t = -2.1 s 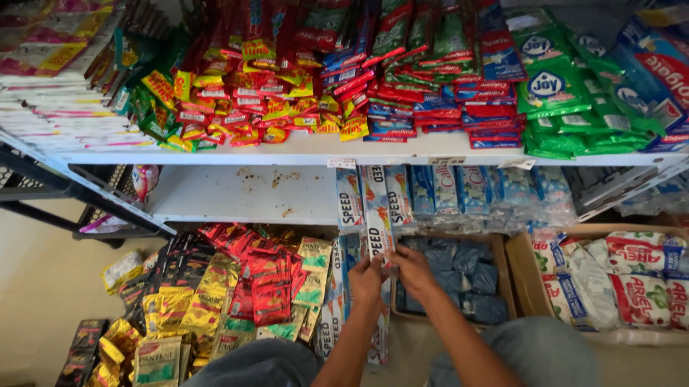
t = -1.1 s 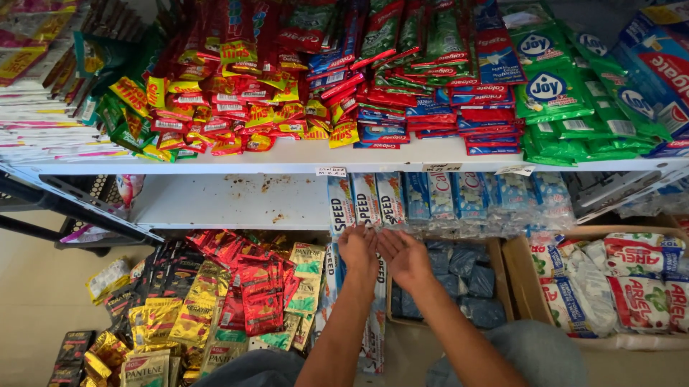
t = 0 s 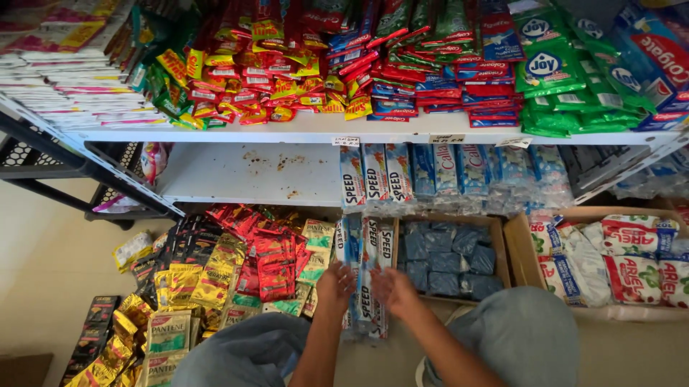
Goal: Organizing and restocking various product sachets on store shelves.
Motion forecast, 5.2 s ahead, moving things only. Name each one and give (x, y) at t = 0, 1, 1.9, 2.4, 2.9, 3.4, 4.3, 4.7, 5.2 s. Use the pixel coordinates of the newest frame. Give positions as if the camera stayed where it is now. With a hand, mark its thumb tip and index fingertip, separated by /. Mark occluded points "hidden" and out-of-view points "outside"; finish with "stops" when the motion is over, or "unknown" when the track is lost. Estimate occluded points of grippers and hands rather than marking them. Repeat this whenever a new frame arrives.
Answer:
left hand: (336, 264)/(341, 263) (354, 320)/(332, 306) (364, 319)/(352, 316) (365, 319)/(354, 317) (366, 319)/(353, 319) (367, 319)/(352, 320) (369, 319)/(356, 320) (368, 306)/(363, 313) (354, 293)/(359, 292)
right hand: (389, 268)/(382, 270) (370, 318)/(371, 320) (369, 325)/(368, 324) (369, 322)/(368, 325) (368, 322)/(367, 324) (368, 322)/(367, 325) (368, 320)/(368, 326) (371, 305)/(367, 309) (360, 291)/(359, 285)

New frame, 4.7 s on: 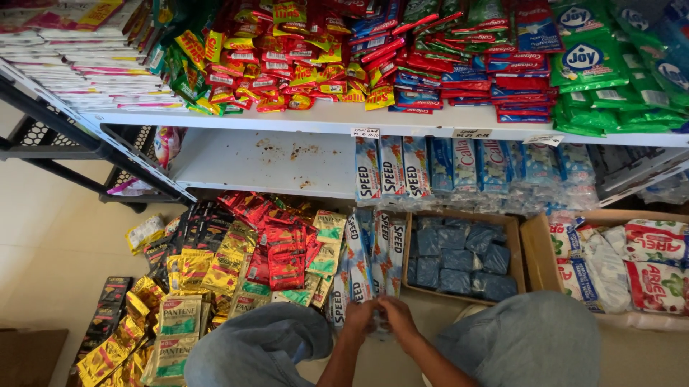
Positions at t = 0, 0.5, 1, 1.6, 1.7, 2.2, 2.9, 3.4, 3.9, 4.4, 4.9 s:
white Speed detergent bar: (358, 261) (355, 250) (339, 227) (378, 181) (377, 179) (368, 171) (366, 170) stops
left hand: (378, 298)/(372, 304) (365, 284)/(369, 283) (372, 272)/(360, 263) (377, 211)/(381, 206) (374, 205)/(378, 201) (363, 185)/(366, 182) (361, 178)/(363, 176) (358, 177)/(360, 178) (358, 175)/(354, 170) (355, 173)/(352, 168) (365, 176)/(349, 168)
right hand: (382, 297)/(377, 301) (372, 283)/(370, 277) (372, 269)/(369, 262) (393, 202)/(388, 200) (389, 198)/(384, 196) (385, 191)/(386, 185) (389, 190)/(389, 182) (386, 190)/(383, 182) (383, 191)/(375, 185) stops

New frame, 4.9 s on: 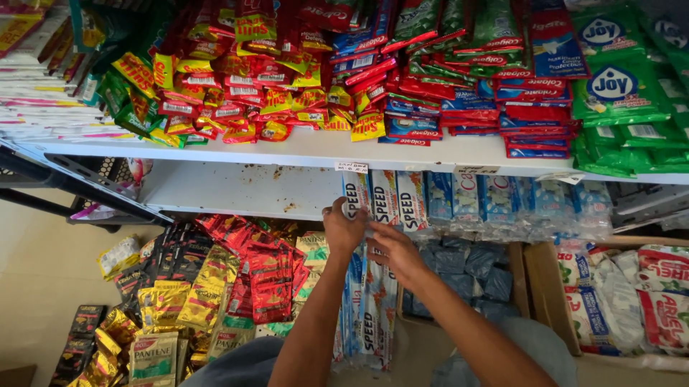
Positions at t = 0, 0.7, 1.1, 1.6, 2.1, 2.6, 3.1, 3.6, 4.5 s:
white Speed detergent bar: (371, 300) (371, 300) (374, 300) (374, 298) (376, 293) (377, 295) (375, 298) (379, 309) (352, 296)
left hand: (360, 208)/(342, 198) (356, 305)/(353, 304) (371, 343)/(358, 324) (372, 342)/(360, 327) (376, 333)/(359, 326) (376, 336)/(358, 327) (375, 339)/(368, 336) (369, 329)/(367, 324) (374, 334)/(368, 329)
right hand: (377, 233)/(370, 222) (393, 270)/(391, 260) (394, 316)/(395, 328) (380, 333)/(378, 325) (379, 333)/(375, 326) (383, 332)/(378, 329) (386, 325)/(381, 326) (387, 312)/(378, 316) (380, 320)/(372, 308)

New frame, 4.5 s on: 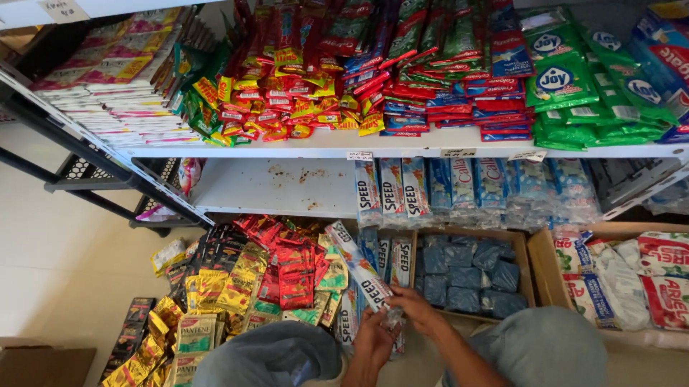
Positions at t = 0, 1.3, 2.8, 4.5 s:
white Speed detergent bar: (361, 271) (389, 194) stops
left hand: (382, 309)/(377, 306) (387, 219)/(386, 215) (394, 210)/(386, 206) outside
right hand: (388, 299)/(382, 291) (414, 216)/(408, 214) (418, 207)/(408, 214) (448, 231)/(447, 237)

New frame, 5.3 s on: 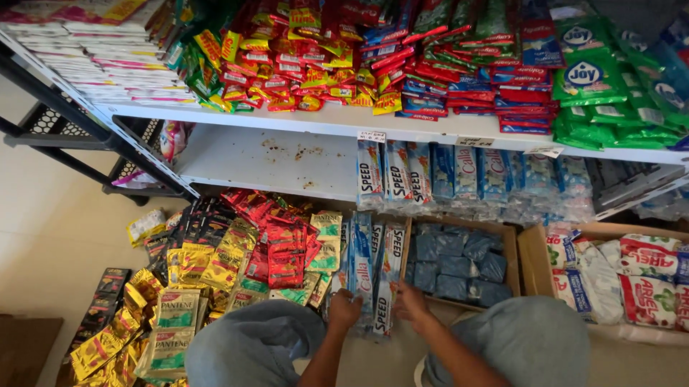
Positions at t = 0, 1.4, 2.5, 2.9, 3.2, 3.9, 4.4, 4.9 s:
blue Calla detergent bar: hidden (368, 277) (377, 283) (405, 305) (450, 305) (466, 199) (456, 186) (448, 187)
left hand: (362, 296)/(351, 296) (377, 321)/(375, 315) (373, 305)/(368, 306) (398, 316)/(394, 326) (426, 355)/(430, 354) (459, 227)/(460, 220) (445, 197)/(444, 194) (443, 192)/(438, 188)
right hand: (401, 278)/(396, 285) (376, 308)/(372, 323) (385, 310)/(378, 311) (407, 319)/(394, 317) (447, 342)/(440, 331) (481, 215)/(478, 204) (476, 214)/(470, 205) (498, 192)/(470, 200)

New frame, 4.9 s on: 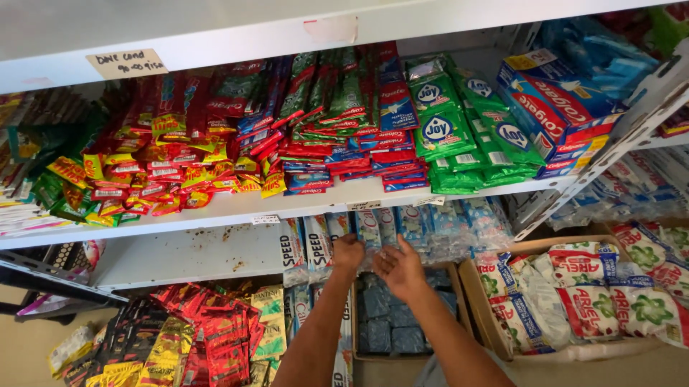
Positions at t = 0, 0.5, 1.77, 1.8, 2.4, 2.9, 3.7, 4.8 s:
blue Calla detergent bar: (300, 316) (300, 316) (300, 316) (300, 316) (300, 316) (286, 348) (305, 350) (356, 306)
left hand: (362, 241)/(359, 237) (368, 239)/(359, 238) (280, 296)/(281, 296) (274, 304)/(274, 304) (304, 384)/outside outside outside (338, 385)/(331, 361)
right hand: (399, 236)/(382, 246) (407, 232)/(382, 241) (398, 252)/(393, 257) (395, 256)/(392, 259) (335, 360)/(335, 367) outside (323, 371)/(326, 372) (338, 368)/(341, 352)

